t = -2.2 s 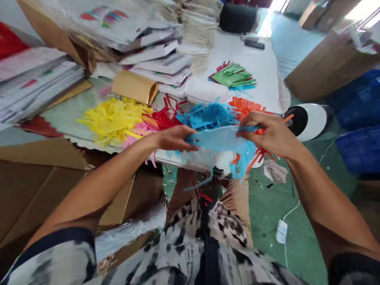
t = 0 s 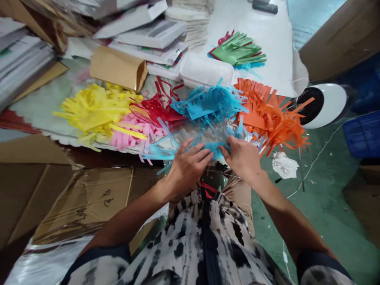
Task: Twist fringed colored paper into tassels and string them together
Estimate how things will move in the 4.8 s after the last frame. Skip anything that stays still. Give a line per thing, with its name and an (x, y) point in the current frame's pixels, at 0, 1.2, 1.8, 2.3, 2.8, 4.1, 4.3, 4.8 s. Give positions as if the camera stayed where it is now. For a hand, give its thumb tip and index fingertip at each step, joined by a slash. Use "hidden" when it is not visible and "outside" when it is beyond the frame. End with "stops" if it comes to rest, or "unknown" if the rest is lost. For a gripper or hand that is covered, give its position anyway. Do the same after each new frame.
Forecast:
light blue fringed paper (tassel): (214, 150) (215, 147) (214, 153) (208, 156) (205, 155) (210, 156) stops
left hand: (207, 162)/(216, 155) (211, 158)/(212, 156) (203, 160)/(205, 160) (200, 163)/(204, 162) (193, 154)/(187, 157) (203, 159)/(205, 161) (203, 159)/(205, 158) (199, 159)/(200, 160)
right hand: (222, 145)/(227, 146) (221, 157)/(217, 156) (237, 154)/(231, 156) (218, 165)/(213, 164) (218, 153)/(222, 158) (220, 163)/(215, 161) (216, 161)/(211, 160) (218, 159)/(214, 162)

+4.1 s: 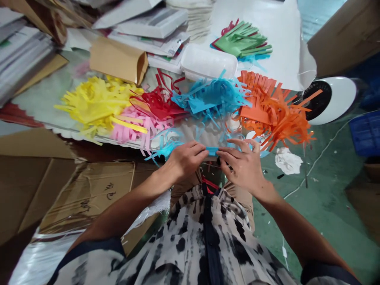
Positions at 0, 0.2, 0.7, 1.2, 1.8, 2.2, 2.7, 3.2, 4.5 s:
left hand: (205, 154)/(207, 156) (205, 153)/(206, 152) (201, 153)/(202, 154) (196, 147)/(191, 149) (185, 151)/(196, 151) (202, 152)/(205, 152) (207, 150)/(205, 149) (201, 146)/(196, 145) (205, 151)/(205, 153)
right hand: (222, 158)/(217, 155) (218, 156)/(213, 155) (220, 153)/(216, 156) (221, 150)/(222, 153) (225, 157)/(215, 155) (227, 158)/(221, 157) (218, 149)/(217, 151) (219, 146)/(221, 148) (214, 148)/(209, 152)

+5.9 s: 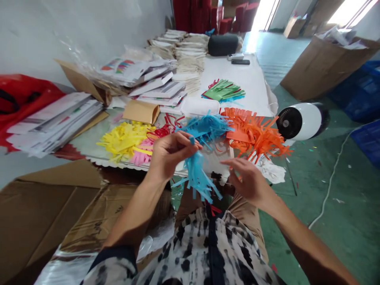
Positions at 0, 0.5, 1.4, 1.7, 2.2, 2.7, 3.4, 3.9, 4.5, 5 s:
light blue fringed paper (tassel): (196, 173) (196, 174) (190, 173) (194, 177) (192, 182) (200, 185) (214, 182) (268, 119) (247, 128) (247, 128)
thin white string: hidden hidden (196, 125) (201, 154) (205, 174) (207, 175) (223, 173) (222, 180) (221, 185) (200, 175)
left hand: (199, 147)/(190, 148) (204, 153)/(199, 153) (191, 152)/(191, 154) (195, 158)/(194, 161) (203, 175)/(203, 176) (208, 178)/(206, 178) (223, 177)/(223, 184) (201, 143)/(203, 140) (194, 134)/(194, 135) (195, 138)/(195, 137)
right hand: (228, 172)/(218, 166) (202, 143)/(203, 148) (204, 100)/(205, 104) (197, 152)/(198, 154) (204, 171)/(205, 172) (208, 175)/(208, 175) (226, 169)/(222, 174) (254, 139)/(247, 131) (270, 171)/(269, 172) (206, 140)/(206, 133)

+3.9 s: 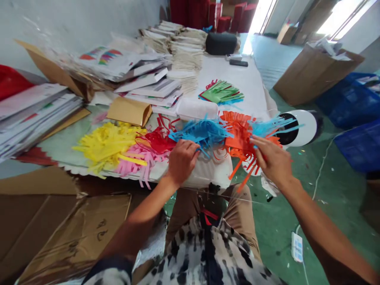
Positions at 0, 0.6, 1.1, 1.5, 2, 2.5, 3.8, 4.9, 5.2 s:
light blue fringed paper (tassel): (270, 127) (247, 136) stops
light blue fringed paper sheet: hidden (200, 134) (197, 135) (188, 136) (188, 135) (212, 113) (232, 218) (222, 182) (201, 164)
thin white string: (223, 196) (219, 196) (198, 191) (198, 191) (198, 191) (198, 191) hidden hidden hidden
left hand: (199, 152)/(201, 148) (191, 141)/(191, 142) (192, 146)/(192, 145) (184, 144)/(182, 139) (182, 141)/(184, 140) (169, 135)/(174, 136) (217, 209)/(218, 204) (208, 202)/(202, 200) (168, 159)/(178, 147)
right hand: (257, 150)/(249, 141) (271, 183)/(269, 183) (205, 149)/(205, 141) (195, 140)/(198, 144) (194, 138)/(192, 141) (234, 92)/(240, 101) (232, 204)/(234, 198) (234, 174)/(238, 172) (229, 172)/(222, 174)

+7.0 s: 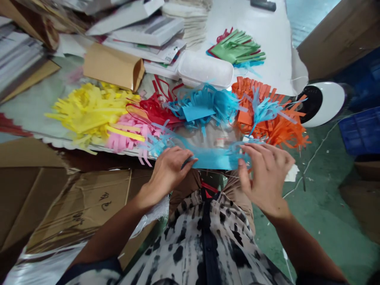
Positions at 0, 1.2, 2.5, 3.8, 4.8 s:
left hand: (195, 159)/(191, 162) (196, 152)/(191, 152) (202, 179)/(209, 174) (198, 156)/(192, 158) (207, 160)/(213, 166)
right hand: (240, 161)/(239, 146) (224, 157)/(228, 158) (229, 177)/(221, 172) (225, 160)/(228, 162) (226, 169)/(214, 167)

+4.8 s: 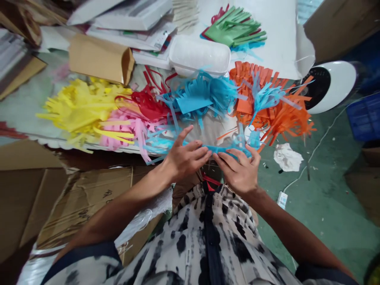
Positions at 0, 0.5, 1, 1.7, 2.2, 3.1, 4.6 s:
light blue fringed paper sheet: (214, 149) (218, 151) (215, 150) (212, 150) (214, 149) (215, 148) (209, 156)
left hand: (205, 153)/(211, 159) (200, 155)/(205, 155) (211, 155)/(209, 151) (199, 146)/(193, 147) (203, 147)/(209, 147) (208, 149)/(209, 149) (199, 165)/(209, 158)
right hand: (225, 161)/(213, 159) (236, 162)/(226, 159) (220, 155)/(217, 155) (228, 151)/(230, 153) (225, 156)/(215, 154) (223, 153)/(220, 152) (220, 161)/(211, 157)

